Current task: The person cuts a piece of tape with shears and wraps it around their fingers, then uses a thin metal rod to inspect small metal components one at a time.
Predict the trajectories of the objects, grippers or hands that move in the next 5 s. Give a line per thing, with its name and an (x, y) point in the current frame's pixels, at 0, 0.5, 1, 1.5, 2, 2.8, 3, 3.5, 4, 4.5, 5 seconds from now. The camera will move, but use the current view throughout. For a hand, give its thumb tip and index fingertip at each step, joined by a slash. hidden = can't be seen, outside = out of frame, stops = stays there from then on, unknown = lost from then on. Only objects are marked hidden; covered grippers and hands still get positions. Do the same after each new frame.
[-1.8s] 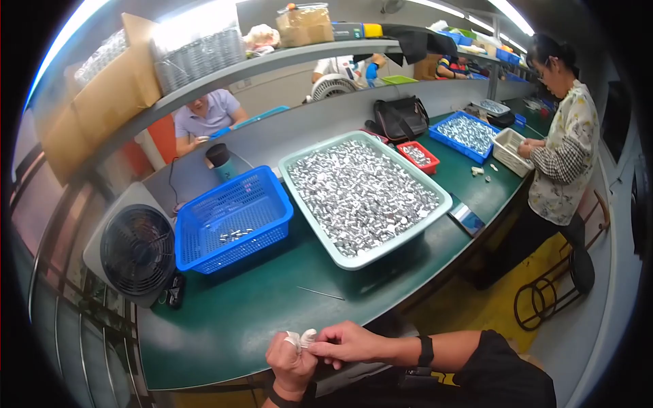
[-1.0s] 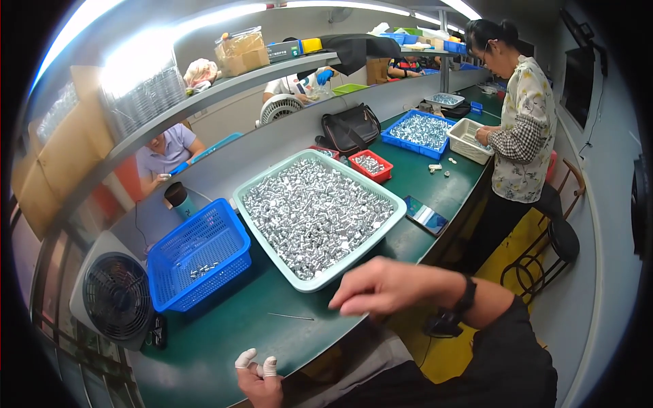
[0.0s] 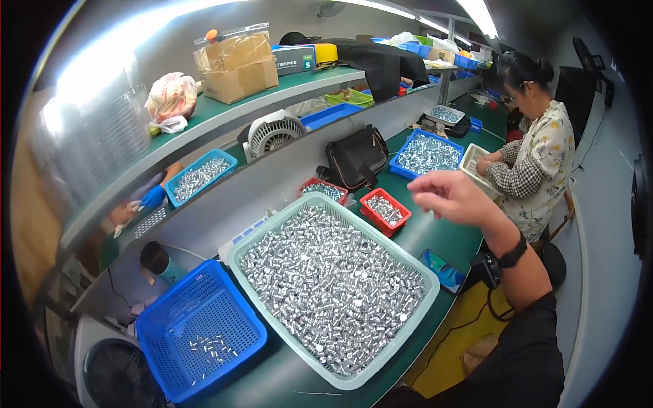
black shears: hidden (323, 58) (319, 70) (327, 59) (306, 153) outside outside outside outside outside outside
left hand: outside outside outside outside outside/(239, 374) (264, 390)/(266, 373) (261, 387)/(262, 369) (220, 384)/(248, 382) (191, 385)/(219, 402) (194, 386)/(221, 398) (204, 379)/(229, 392)
right hand: (421, 199)/(413, 190) (434, 85)/(428, 87) (343, 81)/(331, 77) (344, 72)/(328, 69) (364, 172)/(330, 173) outside outside outside outside outside outside

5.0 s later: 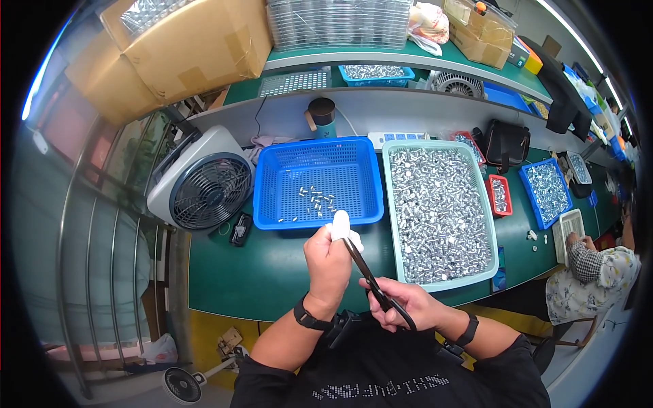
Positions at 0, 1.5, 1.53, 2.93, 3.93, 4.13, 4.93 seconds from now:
black shears: (373, 285) (407, 268) (416, 261) (441, 216) (368, 267) stops
left hand: (341, 222)/(351, 241) (351, 226)/(358, 242) (350, 225)/(356, 238) (276, 252)/(323, 196) (295, 218)/(336, 177) (319, 210)/(338, 175) (331, 211)/(353, 178)
right hand: (381, 320)/(360, 283) (407, 306)/(380, 263) (420, 300)/(395, 255) (482, 232)/(431, 222) (398, 306)/(357, 274) (387, 312)/(361, 266) (378, 317)/(368, 259)

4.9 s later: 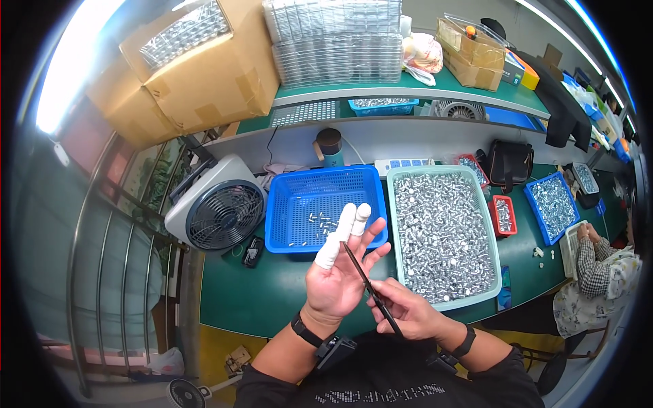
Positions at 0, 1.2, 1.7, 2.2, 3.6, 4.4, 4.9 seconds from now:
black shears: (370, 289) (374, 285) (381, 288) (379, 291) (531, 96) stops
left hand: (332, 236)/(353, 207) (330, 239)/(355, 209) (313, 238)/(339, 205) (343, 242)/(349, 211) (291, 306)/(296, 300) (297, 300)/(302, 296) (296, 302)/(301, 299)
right hand: (376, 334)/(368, 280) (383, 327)/(370, 279) (406, 327)/(374, 288) (403, 325)/(371, 291) (541, 110)/(537, 97) (549, 108)/(547, 102) (547, 105)/(548, 99)

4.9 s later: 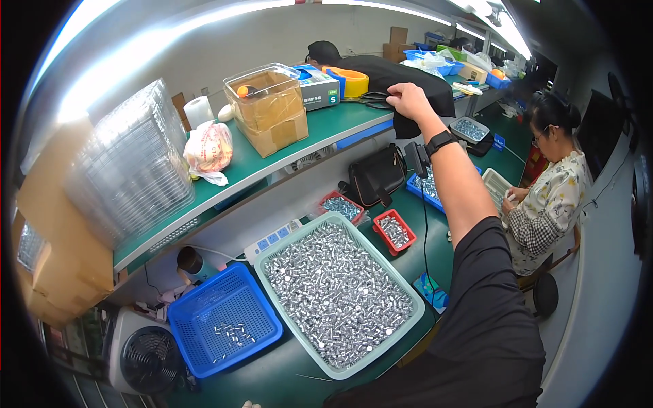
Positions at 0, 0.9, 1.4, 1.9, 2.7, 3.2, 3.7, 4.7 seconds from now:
thin metal rod: (313, 377) (313, 377) (313, 377) (317, 389) (345, 373) (364, 360) (371, 353) outside
left hand: (246, 407)/(249, 401) outside/(254, 404) outside outside outside (342, 376)/(339, 364) (362, 325)/(363, 316) outside/(284, 402)
right hand: (390, 99)/(389, 92) (422, 320)/(420, 311) (349, 391)/(345, 382) (336, 378)/(335, 376) (388, 382)/(384, 382) (371, 370)/(369, 368) (374, 364)/(371, 362) outside/(325, 407)

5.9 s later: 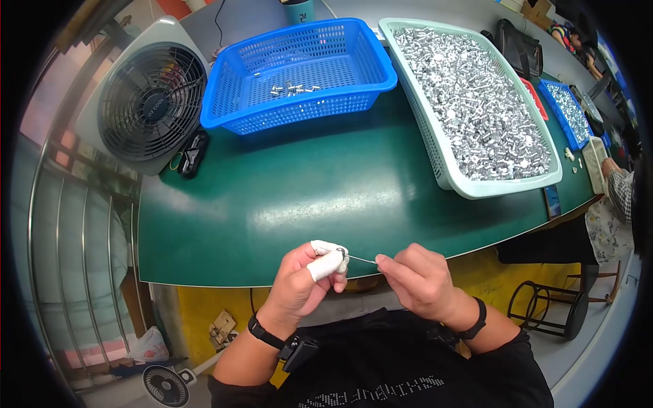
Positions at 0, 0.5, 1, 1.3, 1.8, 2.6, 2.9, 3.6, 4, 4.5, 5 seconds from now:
thin metal rod: (362, 260) (365, 250) (358, 258) (364, 241) (362, 250) (365, 250) (363, 249) (358, 249) (365, 248) (372, 244) (369, 234)
small metal component: (341, 252) (343, 250) (345, 249) (318, 225) (327, 231) (329, 234) (330, 234) (332, 233) (328, 230) (323, 227) (318, 224)
left hand: (332, 261)/(344, 252) (342, 250)/(344, 247) (343, 258)/(350, 250) (319, 236)/(325, 222) (318, 238)/(333, 225) (321, 236)/(338, 232) (322, 235)/(339, 233) (325, 237)/(337, 226) (345, 242)/(346, 242) (352, 242)/(353, 240) (314, 231)/(322, 219)
right hand: (387, 270)/(382, 262) (389, 263)/(385, 258) (386, 284)/(382, 274) (397, 260)/(394, 256) (389, 269)/(383, 265) (390, 267)/(385, 265) unknown

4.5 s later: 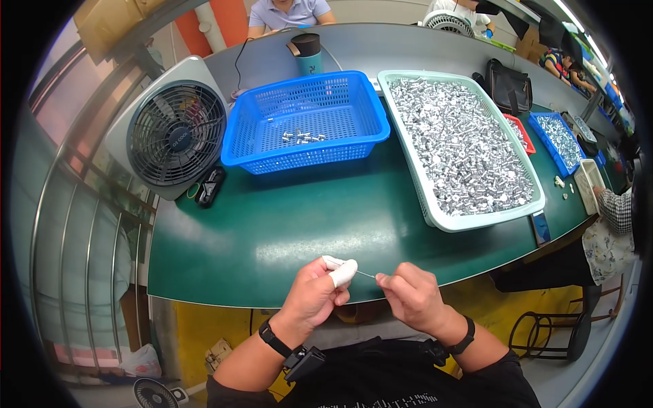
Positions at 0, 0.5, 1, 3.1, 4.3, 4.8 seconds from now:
thin metal rod: (365, 273) (363, 265) (354, 275) (367, 263) (372, 258) (366, 259)
small metal component: (323, 258) (319, 255) (327, 265) (291, 255) (289, 185) (298, 186)
left hand: (348, 271)/(349, 270) (315, 261)/(323, 251) (319, 269)/(328, 257) (289, 261)/(283, 256) (280, 191)/(290, 180) (288, 193)/(300, 180)
right hand: (381, 284)/(383, 282) (391, 284)/(388, 281) (382, 290)/(378, 285) (393, 277)/(391, 274) stops

